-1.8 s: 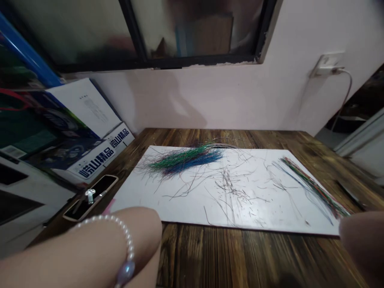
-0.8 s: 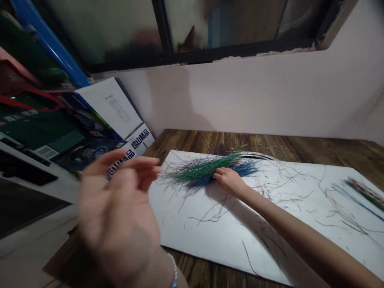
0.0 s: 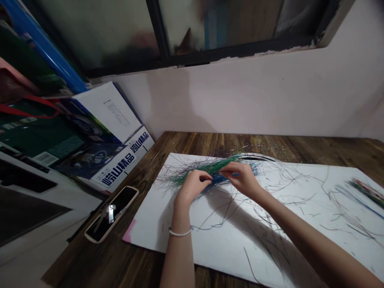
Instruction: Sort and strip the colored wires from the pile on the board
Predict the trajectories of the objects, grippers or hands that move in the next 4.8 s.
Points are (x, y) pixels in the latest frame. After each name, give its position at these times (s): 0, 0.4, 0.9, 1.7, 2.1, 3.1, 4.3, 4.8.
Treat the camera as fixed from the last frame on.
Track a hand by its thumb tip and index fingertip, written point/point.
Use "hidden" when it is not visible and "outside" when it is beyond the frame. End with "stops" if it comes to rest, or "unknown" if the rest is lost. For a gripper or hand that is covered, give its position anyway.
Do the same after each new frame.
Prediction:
small bunch of thin blue wire strands: (218, 172) (221, 169) (247, 154) (281, 189) (288, 191) (289, 205) (289, 208) (238, 186)
left hand: (211, 181)/(216, 181) (216, 173)/(219, 175) (220, 164)/(223, 162) (270, 195)/(271, 203) (262, 193)/(266, 201) (287, 213)/(294, 217) (289, 205)/(287, 224) (245, 183)/(243, 195)
right hand: (222, 172)/(218, 176) (225, 170)/(221, 171) (274, 154)/(268, 153) (294, 187)/(294, 175) (321, 186)/(319, 185) (293, 198)/(297, 202) (305, 189)/(300, 159) (271, 184)/(264, 170)

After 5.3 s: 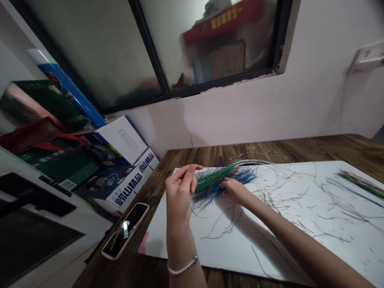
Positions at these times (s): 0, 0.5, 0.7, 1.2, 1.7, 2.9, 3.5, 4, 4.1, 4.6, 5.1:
small bunch of thin blue wire strands: (194, 168) (194, 165) (196, 165) (224, 164) (238, 167) (207, 161) (208, 161) (256, 173) (258, 174) (262, 175) (258, 169)
left hand: (195, 165)/(202, 170) (194, 164)/(201, 168) (198, 163)/(204, 166) (225, 165)/(229, 170) (238, 167)/(240, 170) (211, 160)/(213, 162) (212, 159)/(212, 161) (259, 176)/(262, 186) (261, 178)/(264, 190) (258, 174)/(260, 192) (252, 173)/(256, 184)
right hand: (219, 190)/(219, 187) (225, 177)/(227, 180) (231, 171)/(231, 174) (242, 165)/(241, 168) (244, 168)/(246, 167) (227, 184)/(229, 187) (254, 187)/(247, 188) (260, 173)/(253, 165) (262, 173)/(258, 168) (270, 173)/(275, 173) (272, 157)/(269, 161)

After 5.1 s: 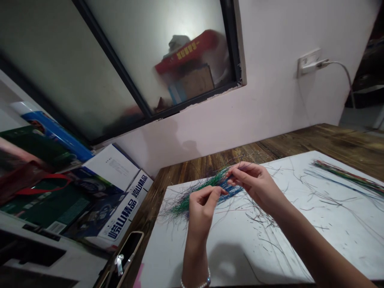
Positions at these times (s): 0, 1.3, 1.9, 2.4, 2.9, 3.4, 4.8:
small bunch of thin blue wire strands: (224, 183) (229, 190) (238, 194) (238, 194) (237, 193) (240, 196) (247, 205)
left hand: (221, 187)/(227, 197) (230, 189)/(237, 197) (238, 195)/(246, 198) (239, 194)/(246, 201) (237, 193)/(241, 207) (238, 194)/(244, 210) (257, 213)/(261, 220)
right hand: (232, 171)/(230, 175) (239, 170)/(221, 157) (247, 167)/(223, 158) (262, 169)/(225, 156) (253, 189)/(212, 173) (243, 199)/(234, 188) (245, 170)/(246, 171)

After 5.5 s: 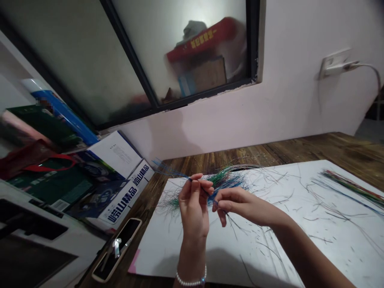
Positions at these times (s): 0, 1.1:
small bunch of thin blue wire strands: (187, 178) (172, 181)
left hand: (199, 180)/(200, 178) (173, 178)/(173, 176)

